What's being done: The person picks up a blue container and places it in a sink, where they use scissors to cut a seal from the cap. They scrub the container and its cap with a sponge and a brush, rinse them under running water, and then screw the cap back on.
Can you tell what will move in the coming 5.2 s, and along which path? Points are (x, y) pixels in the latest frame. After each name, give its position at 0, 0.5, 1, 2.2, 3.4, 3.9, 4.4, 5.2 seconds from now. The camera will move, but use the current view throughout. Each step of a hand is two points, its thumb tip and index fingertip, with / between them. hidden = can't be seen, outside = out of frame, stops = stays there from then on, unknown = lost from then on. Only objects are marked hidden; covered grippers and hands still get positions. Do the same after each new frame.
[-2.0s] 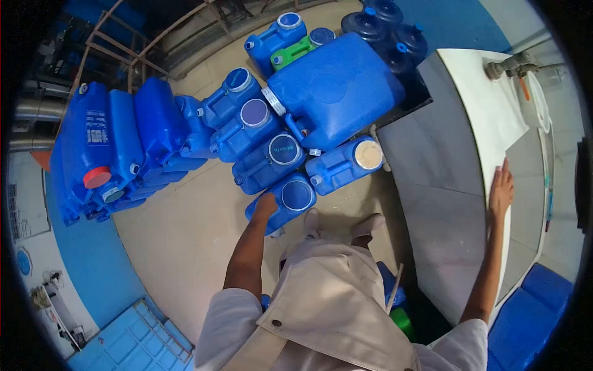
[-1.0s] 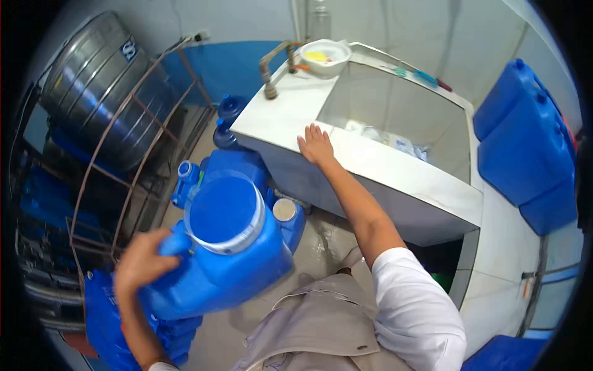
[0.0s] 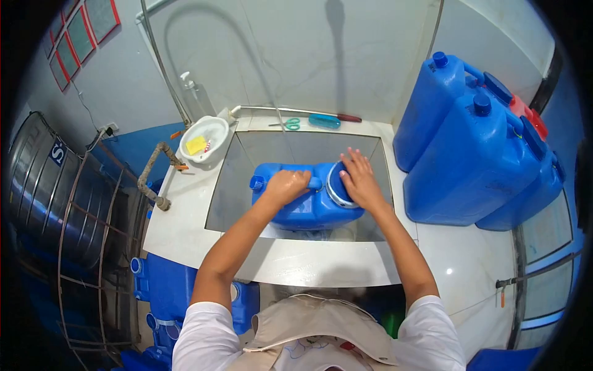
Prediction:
blue water container: (308, 198) (329, 212) (335, 213) (323, 210) stops
small blue cap: (257, 184) (281, 196) (308, 210) (283, 142) (228, 168) (232, 176) (230, 187) (220, 197)
large blue lid: (343, 185) (373, 217) (377, 221) (385, 217) stops
teal-handled scissors: (288, 124) (288, 124) (288, 124) (284, 123) (254, 201) (254, 210) (258, 224) (239, 233)
white printed plastic seal: (333, 195) (358, 227) (368, 224) hidden (373, 218) stops
left hand: (307, 187)/(301, 177) (296, 213)/(291, 201) (308, 218)/(304, 201) (292, 138)/(293, 139) (247, 179)/(245, 177) (247, 187)/(247, 180) (244, 195)/(241, 187) (241, 203)/(237, 198)
right hand: (346, 170)/(347, 153) (357, 205)/(357, 193) (373, 199)/(371, 192) (287, 122)/(287, 123) (249, 186)/(243, 205) (250, 196)/(245, 213) (256, 211)/(248, 232) (235, 226)/(229, 243)

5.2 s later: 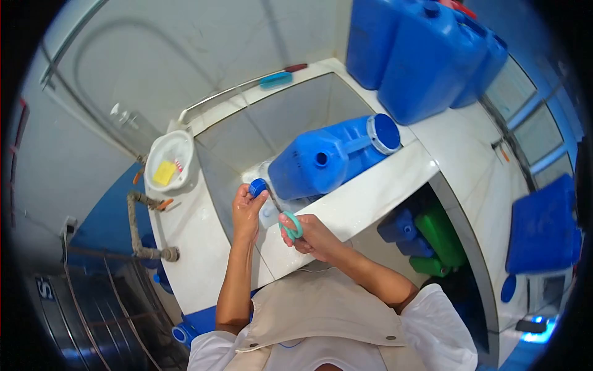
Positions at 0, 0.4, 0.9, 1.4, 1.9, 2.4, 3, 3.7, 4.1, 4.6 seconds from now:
blue water container: (326, 158) (326, 158) (326, 158) (326, 158) (326, 158) (326, 158) (326, 158) (282, 183) (274, 185) (276, 182)
small blue cap: (258, 187) (302, 189) (417, 250) (444, 276) (377, 226) (261, 193) (204, 203) (198, 219) stops
large blue lid: (385, 133) (385, 133) (385, 133) (385, 133) (385, 133) (385, 133) (385, 133) (318, 165) (295, 188) (293, 187)
teal-handled scissors: (285, 218) (329, 224) (445, 275) (453, 282) (399, 218) (273, 180) (265, 120) (325, 130) (267, 159) (290, 161)
white printed plastic seal: (373, 136) (373, 136) (373, 136) (373, 136) (373, 136) (373, 136) (373, 136) (325, 192) (318, 187) (272, 175)
left hand: (267, 188)/(258, 185) (311, 191)/(304, 190) (420, 257)/(418, 251) (442, 283)/(446, 274) (379, 231)/(377, 222) (266, 196)/(256, 188) (209, 198)/(199, 196) (297, 144)/(294, 134) (292, 187)/(266, 179) (289, 183)/(272, 187)
right hand: (287, 210)/(289, 232) (327, 220)/(326, 242) (440, 275)/(430, 286) (450, 287)/(460, 282) (395, 222)/(403, 218) (276, 189)/(278, 179) (268, 120)/(272, 112) (321, 131)/(327, 132) (260, 154)/(265, 152) (284, 165)/(283, 152)

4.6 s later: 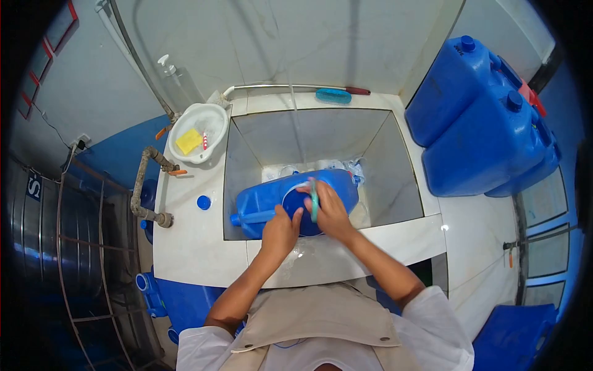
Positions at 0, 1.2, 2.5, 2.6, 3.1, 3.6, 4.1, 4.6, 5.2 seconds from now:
large blue lid: (306, 211) (306, 209) (302, 140) (294, 145) (276, 162) (274, 162) (264, 156) (263, 150) (232, 117)
teal-handled scissors: (313, 198) (313, 176) (335, 144) (322, 148) (288, 139) (303, 99) (261, 133) (256, 124) (349, 121)
white printed plastic seal: (291, 190) (307, 236) (295, 126) (287, 132) (269, 149) (270, 157) (258, 147) (265, 150) (314, 150)
left hand: (303, 213)/(286, 208) (297, 206)/(287, 214) (308, 127)/(303, 118) (299, 134)/(295, 125) (276, 154)/(271, 143) (268, 169)/(263, 159) (263, 153)/(258, 141) (268, 155)/(261, 148) (221, 132)/(210, 128)
right hand: (306, 199)/(310, 184) (310, 178)/(314, 175) (337, 140)/(325, 165) (326, 142)/(316, 167) (297, 149)/(300, 134) (304, 111)/(306, 102) (280, 139)/(276, 127) (275, 127)/(276, 115) (350, 124)/(357, 122)

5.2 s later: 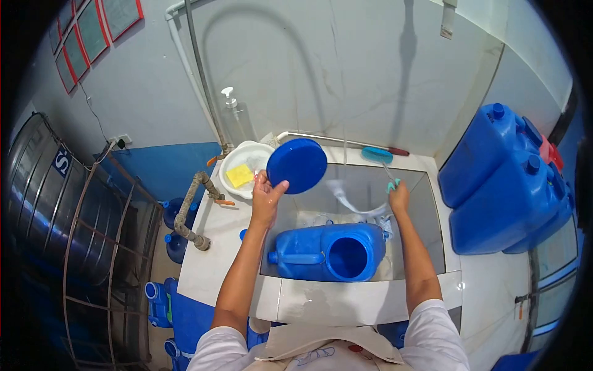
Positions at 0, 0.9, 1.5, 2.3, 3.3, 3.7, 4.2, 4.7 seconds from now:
blue water container: (327, 252) (327, 252) (327, 252) (327, 252) (338, 218) (318, 222) stops
large blue lid: (296, 166) (302, 172) (343, 156) (226, 245) stops
teal-handled scissors: (392, 182) (251, 220) stops
yellow sponge: (239, 175) (239, 175) (239, 175) (239, 175) (239, 175) (235, 173) (304, 159) (302, 214)
left hand: (288, 179)/(277, 173) (287, 155)/(297, 156) (343, 160)/(341, 154) (243, 256)/(239, 249) (325, 198)/(314, 199) (298, 217)/(291, 219) (295, 221)/(288, 224) (293, 216)/(288, 227)
right hand: (391, 184)/(397, 183) (336, 146)/(337, 151) (343, 138)/(340, 140) (350, 176)/(349, 179) (337, 149)/(341, 147) (233, 181)/(233, 166) (302, 159)/(304, 150) (308, 217)/(305, 210)

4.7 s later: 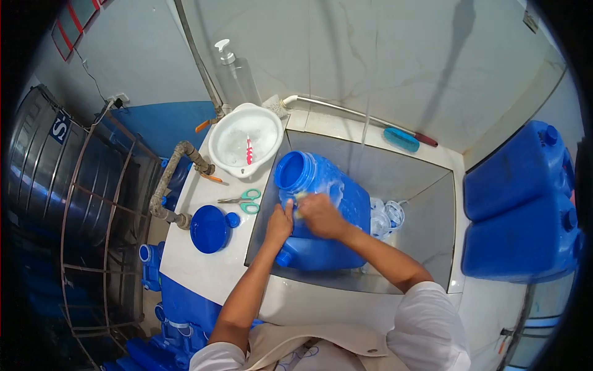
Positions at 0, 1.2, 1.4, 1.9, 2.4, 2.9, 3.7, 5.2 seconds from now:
blue water container: (322, 213) (325, 217) (325, 217) (326, 215) (342, 220) (376, 229) (366, 229) (326, 218)
yellow sponge: (302, 199) (349, 250) (318, 229) (350, 251) (380, 186) (397, 206) (397, 187) (362, 184)
left hand: (290, 201)/(283, 211) (291, 198)/(283, 209) (290, 196)/(284, 208) (292, 192)/(286, 204) (305, 207)/(302, 219) (394, 222)/(390, 212) (394, 212)/(388, 198) (296, 174)/(294, 184)
right hand: (308, 207)/(305, 198) (344, 255)/(352, 240) (331, 239)/(331, 220) (352, 263)/(340, 253) (388, 186)/(390, 176) (411, 207)/(400, 193) (408, 187)/(411, 184) (363, 186)/(366, 181)

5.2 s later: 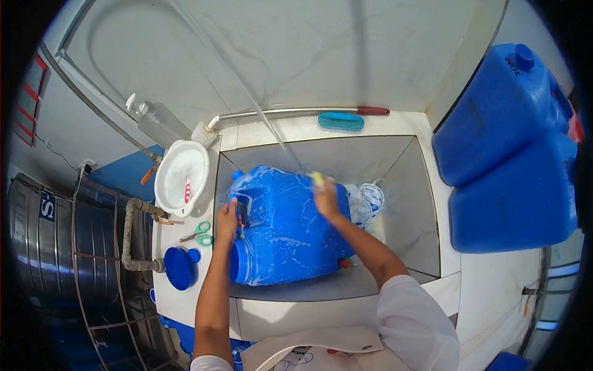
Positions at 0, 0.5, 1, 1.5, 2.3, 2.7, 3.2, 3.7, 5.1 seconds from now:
blue water container: (287, 227) (286, 228) (306, 229) (299, 220) (307, 264) (304, 325) (276, 369) (279, 361) (289, 320)
yellow sponge: (318, 180) (312, 181) (304, 200) (333, 205) (349, 238) hidden hidden hidden hidden
left hand: (235, 196)/(239, 205) (232, 196)/(236, 206) (265, 186)/(265, 183) (280, 191)/(267, 200) (305, 266)/(298, 252) (316, 355)/(316, 351) outside outside (297, 349)/(293, 351)
right hand: (316, 183)/(319, 177) (308, 186)/(313, 182) (305, 214)/(299, 192) (339, 209)/(340, 195) (357, 240)/(347, 222) (351, 272)/(350, 268) (313, 259)/(312, 252) (308, 241)/(307, 233) (324, 270)/(323, 264)

